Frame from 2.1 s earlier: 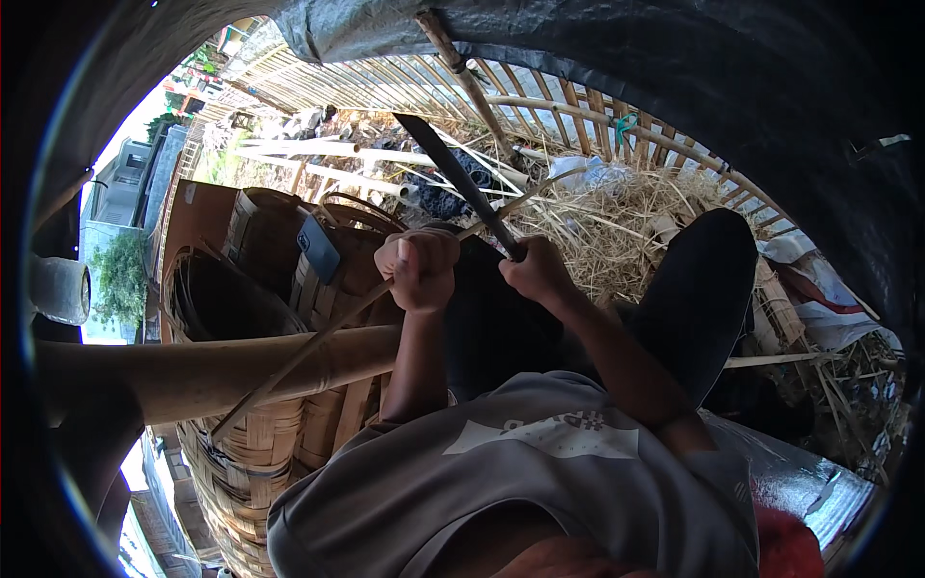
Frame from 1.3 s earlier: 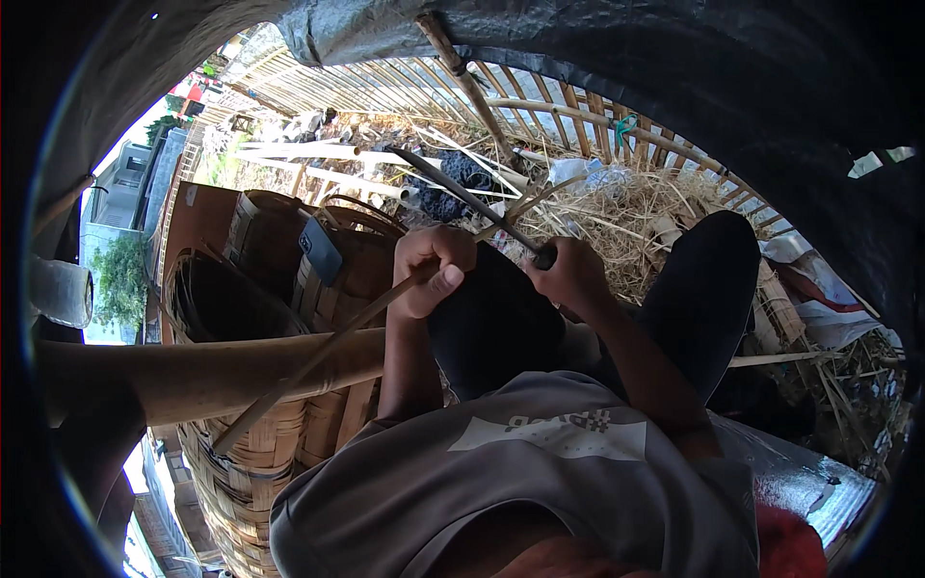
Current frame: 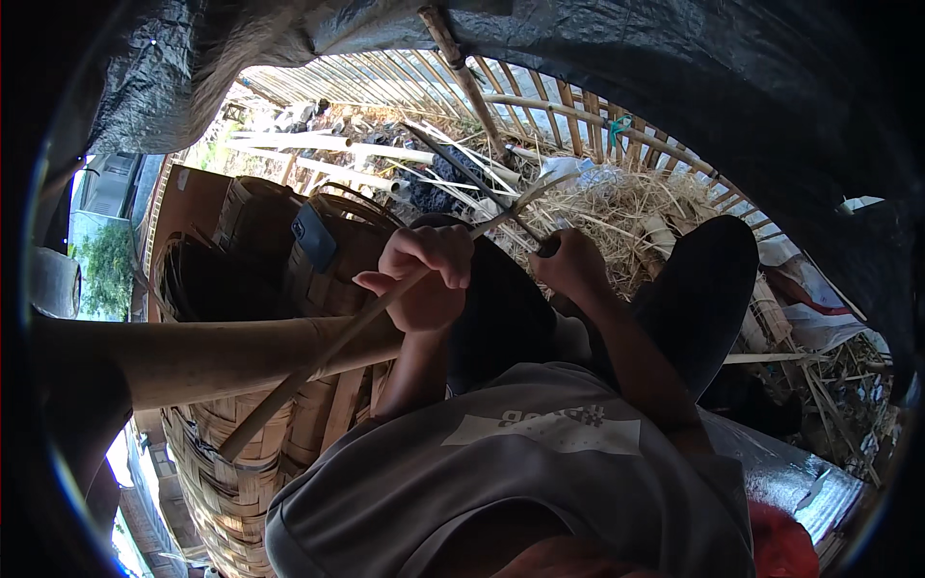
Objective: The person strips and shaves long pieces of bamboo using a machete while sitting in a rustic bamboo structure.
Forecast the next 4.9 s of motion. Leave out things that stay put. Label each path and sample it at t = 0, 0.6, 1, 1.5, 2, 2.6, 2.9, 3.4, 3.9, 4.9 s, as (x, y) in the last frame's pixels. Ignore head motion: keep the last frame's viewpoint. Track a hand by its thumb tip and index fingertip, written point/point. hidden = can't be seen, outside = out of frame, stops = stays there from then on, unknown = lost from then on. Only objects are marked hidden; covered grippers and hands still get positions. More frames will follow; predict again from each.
machete with black handle: (484, 189) (575, 127) (605, 37) (626, 62) (591, 136) (593, 92) (586, 58) (566, 118) (562, 137) (517, 74)
long thin bamboo strip: (416, 276) (508, 42) (533, 29) (525, 7) (540, 10) (555, 8) (552, 47) (526, 54) (533, 64) (446, 76)
left hand: (345, 294)/(429, 266) (486, 24)/(533, 55) outside/(549, 3) outside outside outside (546, 13)/(566, 44) (511, 29)/(538, 57) (520, 38)/(538, 62) (426, 75)/(471, 89)
right hand: (535, 257)/(550, 254) (578, 174)/(593, 179) (600, 98)/(608, 121) (624, 113)/(635, 127) (589, 172)/(597, 181) (584, 127)/(595, 140) (591, 118)/(603, 130) (566, 161)/(576, 172) (569, 174)/(579, 184) (537, 157)/(545, 167)

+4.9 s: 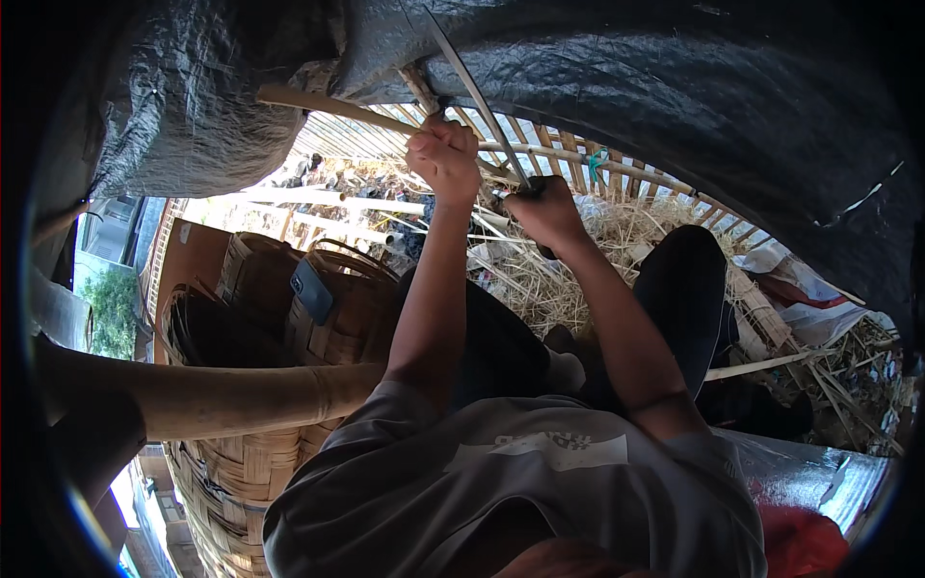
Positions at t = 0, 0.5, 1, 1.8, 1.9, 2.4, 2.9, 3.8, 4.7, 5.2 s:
machete with black handle: (491, 123) (503, 121) (495, 146) (469, 178) (470, 181) (479, 187) (514, 187) (486, 195) (503, 191) (515, 154)
long thin bamboo strip: (422, 134) (404, 158) (388, 166) (405, 199) (405, 204) (391, 205) (388, 209) (400, 219) (427, 234) (387, 201)
left hand: (403, 136)/(446, 144) (376, 159)/(419, 164) (362, 172)/(403, 170) (394, 208)/(434, 202) (389, 212)/(433, 204) (365, 215)/(408, 207) (366, 219)/(410, 211) (389, 232)/(428, 220) (429, 249)/(457, 236) (358, 210)/(404, 202)
right hand: (516, 202)/(525, 210) (519, 196)/(527, 207) (519, 211)/(527, 221) (515, 231)/(524, 232) (517, 232)/(525, 234) (497, 253)/(505, 255) (511, 232)/(526, 238) (499, 221)/(515, 252) (520, 214)/(524, 255) (520, 192)/(523, 222)

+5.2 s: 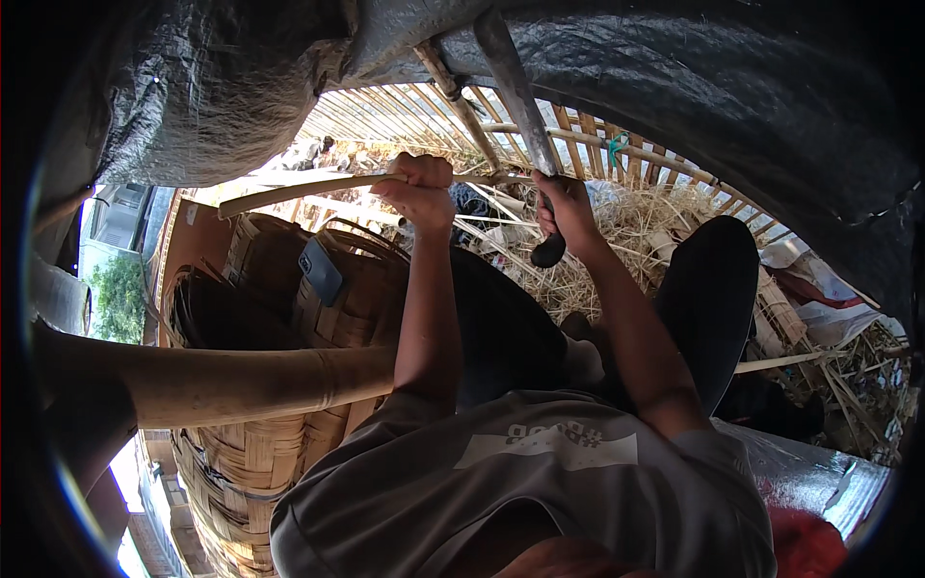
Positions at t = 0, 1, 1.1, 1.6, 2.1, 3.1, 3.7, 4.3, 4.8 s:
machete with black handle: (532, 133) (549, 100) (553, 158) (546, 146) (517, 151) (490, 156) (501, 211) (467, 163) (472, 181)
long thin bamboo strip: (397, 178) (491, 67) (515, 83) (480, 72) (409, 101) (395, 166) (399, 282) (363, 180) (379, 199)
left hand: (366, 187)/(416, 180) (474, 51)/(513, 87) (508, 68)/(530, 101) (462, 61)/(498, 95) (380, 100)/(431, 118) (364, 181)/(417, 179) (373, 296)/(425, 280) (350, 186)/(388, 166) (417, 169)/(428, 185)
right hand: (537, 172)/(541, 203) (564, 167)/(573, 173) (573, 189)/(582, 196) (569, 191)/(582, 184) (551, 192)/(562, 188) (520, 215)/(531, 221) (547, 254)/(560, 255) (499, 222)/(509, 229) (510, 222)/(519, 227)

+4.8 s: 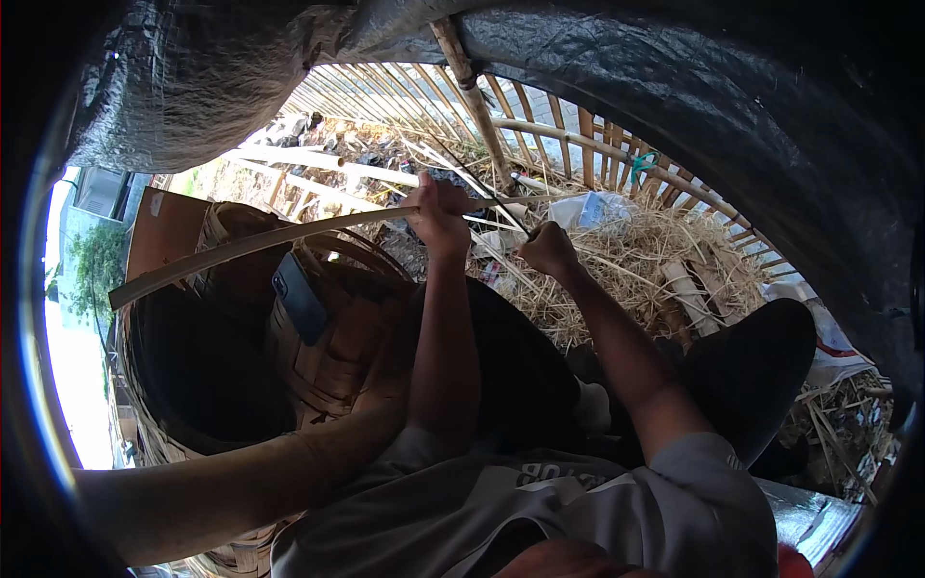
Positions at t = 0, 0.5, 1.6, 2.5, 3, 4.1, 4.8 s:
machete with black handle: (486, 192) (474, 198) (452, 193) (476, 200) (484, 200) (519, 188) (565, 175)
long thin bamboo strip: (376, 215) (380, 230) (377, 235) (385, 233) (387, 231) (388, 226) (400, 218)
left hand: (427, 180)/(439, 202) (418, 197)/(429, 208) (396, 200)/(406, 221) (399, 202)/(418, 220) (400, 200)/(421, 212) (398, 200)/(424, 214) (407, 188)/(429, 211)
right hand: (526, 246)/(536, 252) (515, 247)/(528, 251) (503, 242)/(510, 243) (520, 239)/(529, 242) (523, 245)/(530, 247) (539, 240)/(547, 244) (564, 247)/(570, 253)

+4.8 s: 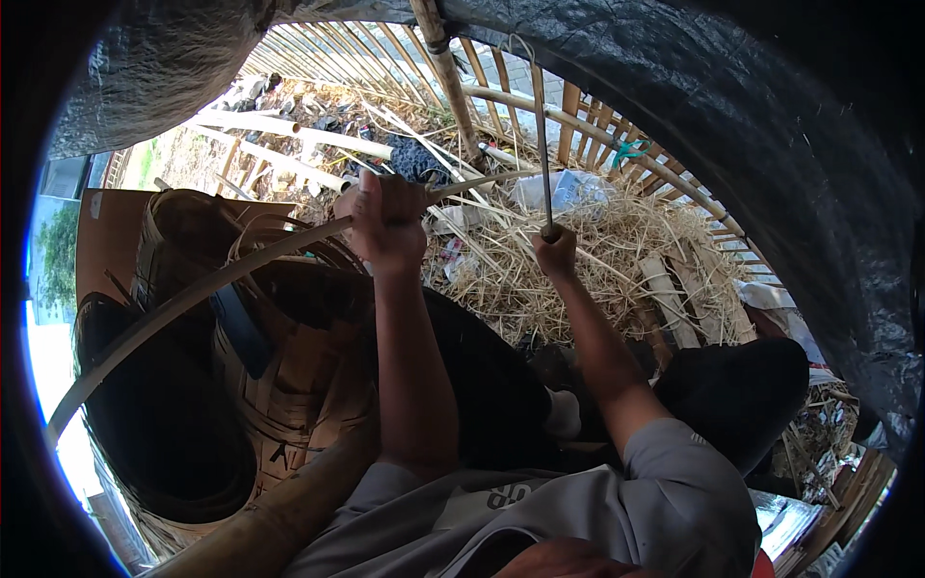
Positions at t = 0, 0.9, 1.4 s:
machete with black handle: (543, 156) (479, 177) (442, 170)
left hand: (353, 184)/(381, 214) (364, 191)/(382, 222) (383, 201)/(385, 239)
right hand: (537, 237)/(543, 244) (508, 237)/(515, 241) (487, 228)/(496, 232)

